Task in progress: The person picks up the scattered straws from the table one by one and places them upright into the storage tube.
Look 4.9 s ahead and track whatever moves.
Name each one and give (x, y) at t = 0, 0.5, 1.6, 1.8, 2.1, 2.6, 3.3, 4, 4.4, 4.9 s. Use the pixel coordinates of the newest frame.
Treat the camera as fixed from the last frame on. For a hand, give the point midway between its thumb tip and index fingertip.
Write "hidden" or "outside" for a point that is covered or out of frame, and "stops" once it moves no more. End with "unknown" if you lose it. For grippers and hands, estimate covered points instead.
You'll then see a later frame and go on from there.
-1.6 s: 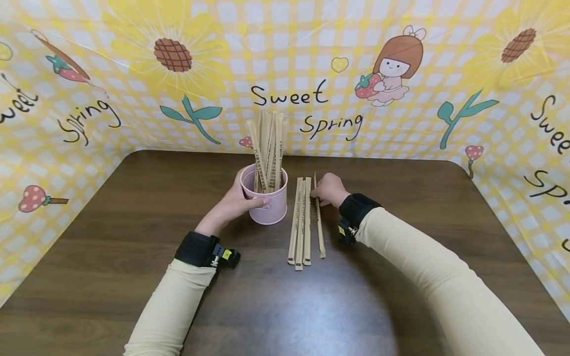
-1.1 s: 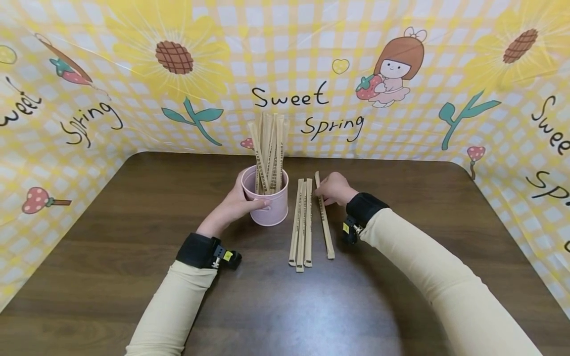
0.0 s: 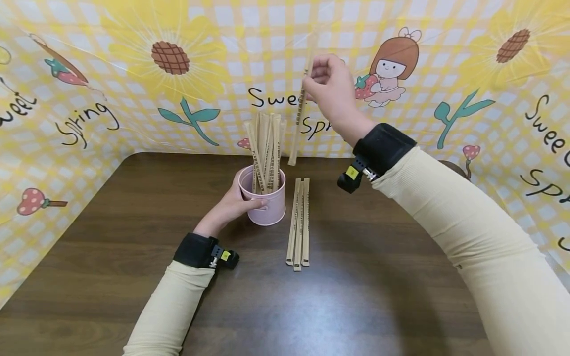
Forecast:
paper-wrapped straw: (302, 103) (286, 125) (281, 150) (279, 153) stops
paper-wrapped straw: (305, 222) (305, 222) (305, 222) (305, 222) (305, 222) (305, 222) (309, 221) (307, 220) (310, 214) (321, 156)
right hand: (297, 76) (281, 100) (273, 145) (272, 151) (272, 150) (292, 163) (299, 193) (297, 191) (301, 184) (311, 128)

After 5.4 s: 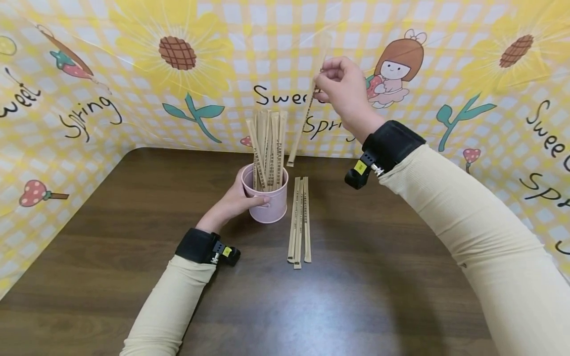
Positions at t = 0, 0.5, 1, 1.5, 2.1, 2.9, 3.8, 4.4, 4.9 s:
paper-wrapped straw: (308, 107) (292, 125) (286, 137) (283, 149) (279, 151) (279, 150) hidden hidden hidden
paper-wrapped straw: (306, 220) (306, 220) (306, 220) (306, 220) (306, 220) (306, 220) (315, 221) (316, 205) (304, 121)
right hand: (309, 76) (286, 100) (280, 124) (277, 140) (275, 143) (298, 189) (300, 195) (300, 176) (300, 91)

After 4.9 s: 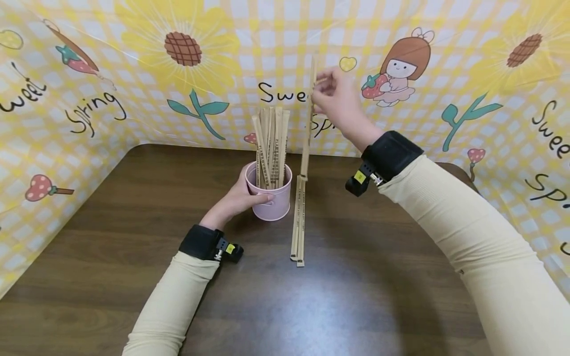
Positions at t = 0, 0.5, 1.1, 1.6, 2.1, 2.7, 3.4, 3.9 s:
paper-wrapped straw: (309, 119) (297, 115) (292, 137) (287, 148) stops
right hand: (305, 89) (294, 87) (287, 118) (282, 137) (282, 138) (298, 178) (297, 195) (296, 193)

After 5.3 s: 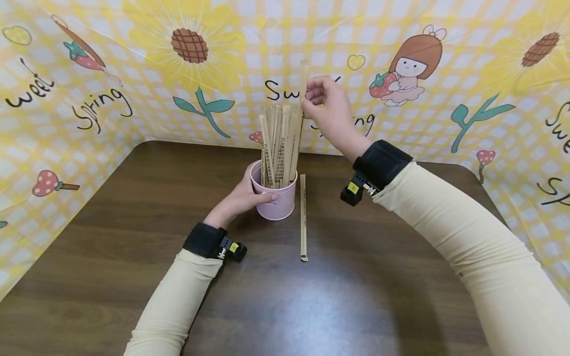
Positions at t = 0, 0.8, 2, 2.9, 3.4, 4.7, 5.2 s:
paper-wrapped straw: (298, 123) (292, 144) (290, 147) hidden hidden hidden hidden
paper-wrapped straw: (304, 218) (304, 218) (304, 218) (308, 216) (315, 192) (299, 134) (295, 146)
right hand: (295, 95) (289, 129) (297, 181) (296, 189) (303, 160) (292, 113) (288, 135)

